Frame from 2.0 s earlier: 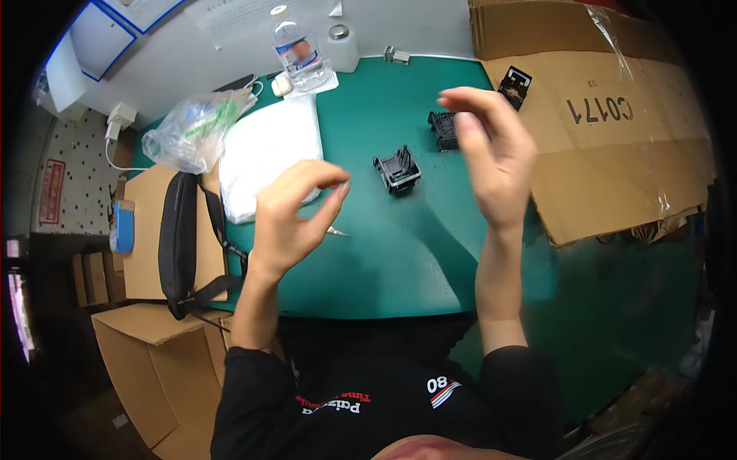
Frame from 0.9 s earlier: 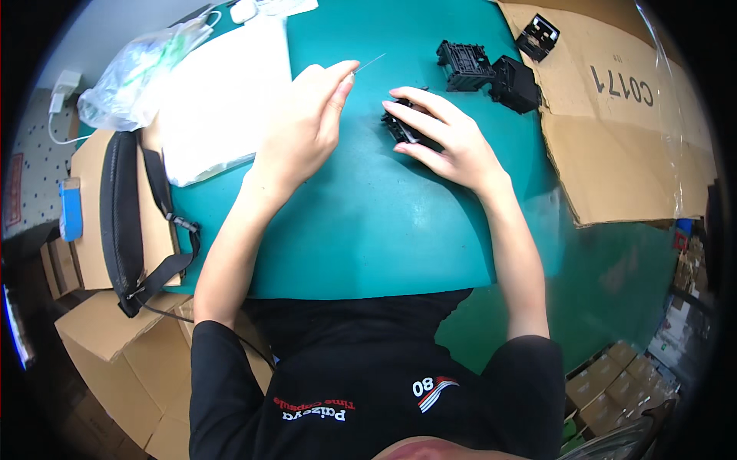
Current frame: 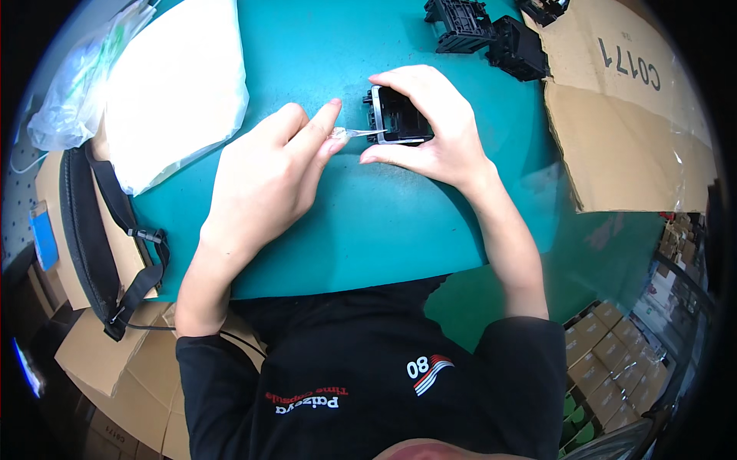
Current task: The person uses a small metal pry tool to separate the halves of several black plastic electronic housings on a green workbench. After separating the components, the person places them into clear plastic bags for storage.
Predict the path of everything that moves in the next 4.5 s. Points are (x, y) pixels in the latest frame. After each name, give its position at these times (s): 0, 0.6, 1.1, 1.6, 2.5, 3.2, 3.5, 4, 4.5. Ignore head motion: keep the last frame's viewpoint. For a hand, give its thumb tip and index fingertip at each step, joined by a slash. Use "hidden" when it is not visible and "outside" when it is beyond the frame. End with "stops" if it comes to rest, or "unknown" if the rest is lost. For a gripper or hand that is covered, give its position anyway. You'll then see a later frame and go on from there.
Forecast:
small metal blade tool with wrapped handle: (343, 133) (346, 148) (348, 133) (353, 137) (344, 98) (340, 96) (361, 121) (363, 132) (361, 146)
black plastic housing: (400, 115) (400, 115) (399, 116) (398, 115) (399, 115) (395, 120) (402, 147) (396, 164) (421, 155)
left hand: (331, 140)/(341, 107) (333, 153)/(342, 132) (333, 143)/(339, 126) (337, 149)/(338, 136) (329, 104)/(325, 98) (331, 110)/(340, 93) (343, 129)/(362, 112) (346, 137)/(364, 115) (333, 149)/(347, 132)
right hand: (361, 157)/(377, 83) (362, 157)/(380, 88) (362, 158)/(381, 90) (361, 159)/(380, 90) (360, 157)/(393, 87) (407, 160)/(407, 73) (458, 171)/(391, 84) (454, 213)/(381, 100) (478, 237)/(420, 97)

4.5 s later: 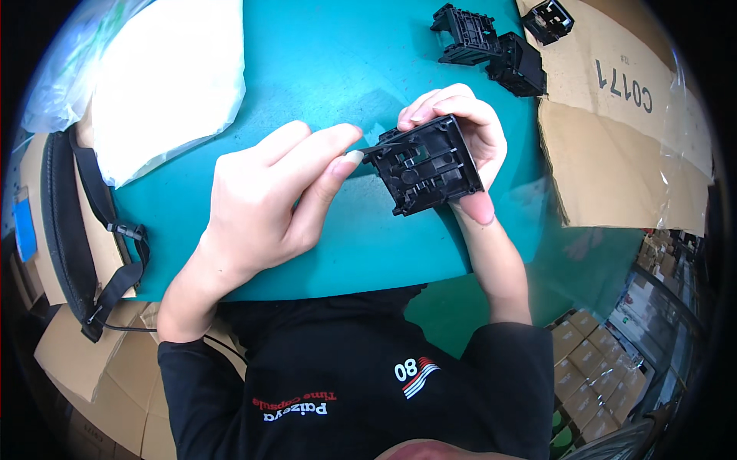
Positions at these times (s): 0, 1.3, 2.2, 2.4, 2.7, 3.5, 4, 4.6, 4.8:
small metal blade tool with wrapped handle: (363, 151) (359, 176) (367, 153) (368, 154) (369, 157) (371, 165) (296, 185) (292, 206) (304, 207)
black plastic housing: (424, 164) (395, 167) (408, 132) (407, 133) (406, 136) (415, 138) (380, 142) (393, 172) (388, 172)
left hand: (331, 152)/(347, 134) (336, 177)/(328, 166) (356, 161)/(364, 127) (357, 164)/(365, 130) (359, 165)/(362, 134) (363, 167)/(360, 135) (359, 192)/(345, 94) (343, 189)/(359, 149) (335, 195)/(358, 156)
right hand: (472, 249)/(425, 105) (370, 223)/(373, 139) (461, 80)/(379, 81) (459, 85)/(389, 78) (458, 86)/(385, 80) (476, 93)/(395, 74) (369, 185)/(445, 71) (388, 189)/(433, 116) (389, 191)/(430, 120)

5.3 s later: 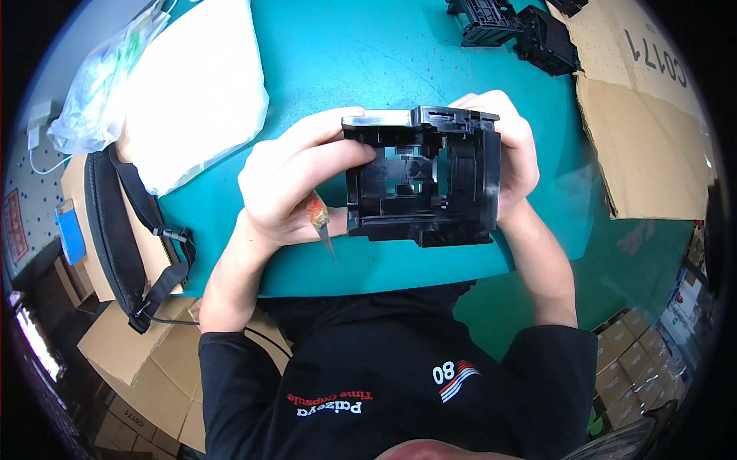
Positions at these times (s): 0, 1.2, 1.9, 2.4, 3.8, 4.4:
small metal blade tool with wrapped handle: (319, 216) (240, 114) (308, 131) (341, 99) (379, 161) (380, 155)
black plastic housing: (421, 175) (294, 50) (292, 39) stops
black plastic housing: (484, 20) (484, 20) (433, 82) (465, 77) (429, 132) (425, 130)
left hand: (378, 206)/(366, 147) (275, 92)/(254, 66) (342, 109)/(326, 106) (355, 115)/(346, 80) (366, 169)/(373, 147) (366, 165)/(367, 151)
right hand: (425, 184)/(458, 118) (469, 45)/(500, 17) (454, 70)/(454, 41) (474, 75)/(464, 39) (393, 168)/(404, 95) (393, 168)/(403, 99)

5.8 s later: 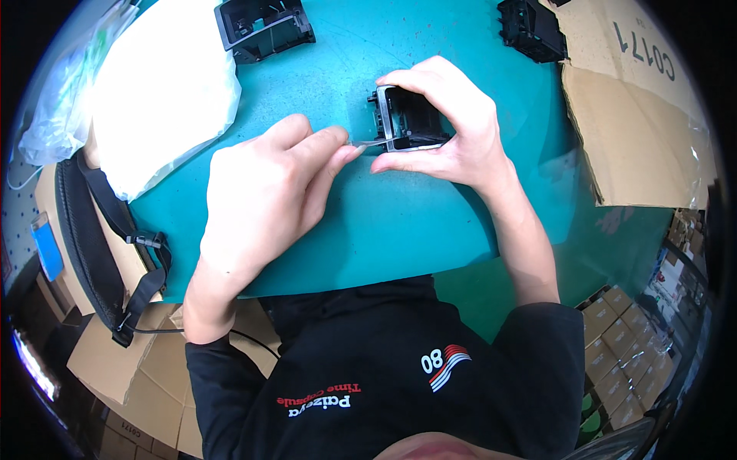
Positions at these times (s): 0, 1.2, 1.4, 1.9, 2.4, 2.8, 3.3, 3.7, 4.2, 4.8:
small metal blade tool with wrapped handle: (356, 145) (328, 90) (355, 94) (377, 123) (380, 133) (383, 141) (374, 152) (374, 158) (373, 172) (365, 133)
black plastic housing: (409, 117) (410, 118) (403, 138) (408, 164) (410, 173) (413, 168) (416, 154) (408, 152) (404, 155) (446, 105)
left hand: (343, 150)/(341, 141) (320, 99)/(315, 88) (335, 109)/(351, 86) (352, 130)/(373, 106) (357, 143)/(377, 116) (354, 149)/(374, 116) (349, 164)/(347, 155) (350, 171)/(347, 164) (348, 178)/(339, 163) (346, 142)/(360, 97)
right hand: (373, 160)/(387, 84) (379, 158)/(380, 89) (428, 171)/(401, 74) (478, 181)/(390, 89) (481, 199)/(387, 100) (487, 228)/(399, 97) (412, 238)/(434, 108) (392, 227)/(414, 121) (384, 218)/(396, 131) (541, 80)/(420, 47)

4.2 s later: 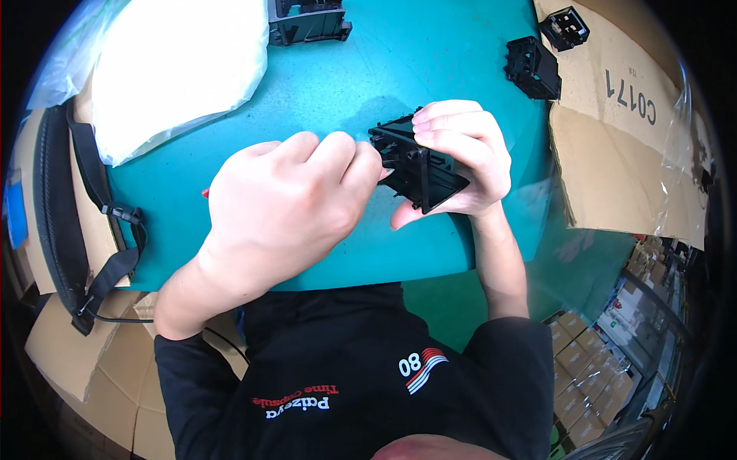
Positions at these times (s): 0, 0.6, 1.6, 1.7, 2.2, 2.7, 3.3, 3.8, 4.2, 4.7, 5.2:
small metal blade tool with wrapped handle: (383, 172) (387, 134) (395, 157) (396, 157) (360, 150) (328, 166) (344, 201) (321, 186) (328, 193) (276, 98) (278, 95)
black plastic housing: (418, 161) (450, 123) (425, 142) (425, 143) (422, 129) (437, 170) (425, 173) (431, 173) (425, 173) (324, 53) (318, 6)
left hand: (357, 175)/(353, 159) (365, 140)/(391, 100) (380, 159)/(388, 130) (383, 160)/(388, 130) (404, 197)/(404, 79) (380, 187)/(388, 99) (359, 191)/(407, 157) (363, 181)/(394, 142) (360, 189)/(385, 148) (284, 91)/(291, 75) (296, 52)/(303, 33)
right hand: (385, 219)/(419, 137) (538, 115)/(438, 67) (490, 101)/(399, 88) (489, 107)/(412, 92) (385, 170)/(431, 69) (410, 183)/(460, 112) (404, 201)/(455, 115) (408, 190)/(458, 118) (403, 182)/(454, 120) (515, 64)/(519, 64) (513, 60)/(529, 54)

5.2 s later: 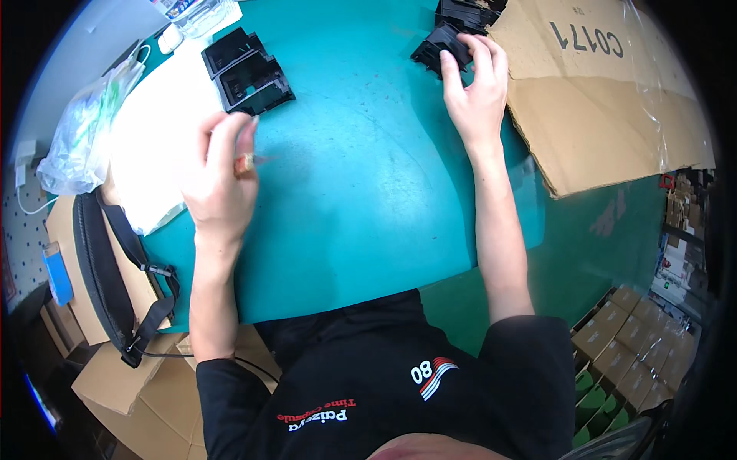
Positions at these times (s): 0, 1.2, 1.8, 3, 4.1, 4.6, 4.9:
small metal blade tool with wrapped handle: (245, 164) (276, 140) (318, 169) (321, 175) (313, 148) (305, 133) (291, 125)
black plastic housing: (443, 49) (338, 146) (362, 147) stops
left hand: (249, 128)/(245, 114) (288, 147)/(279, 117) (307, 179)/(316, 145) (316, 182)/(309, 170) (301, 151)/(298, 144) (297, 138)/(292, 134) (283, 132)/(280, 126)
right hand: (442, 56)/(456, 43) (349, 177)/(368, 111) (338, 181)/(343, 120) (333, 189)/(340, 125) (332, 192)/(352, 123) (331, 191)/(351, 122) (337, 192)/(333, 124)

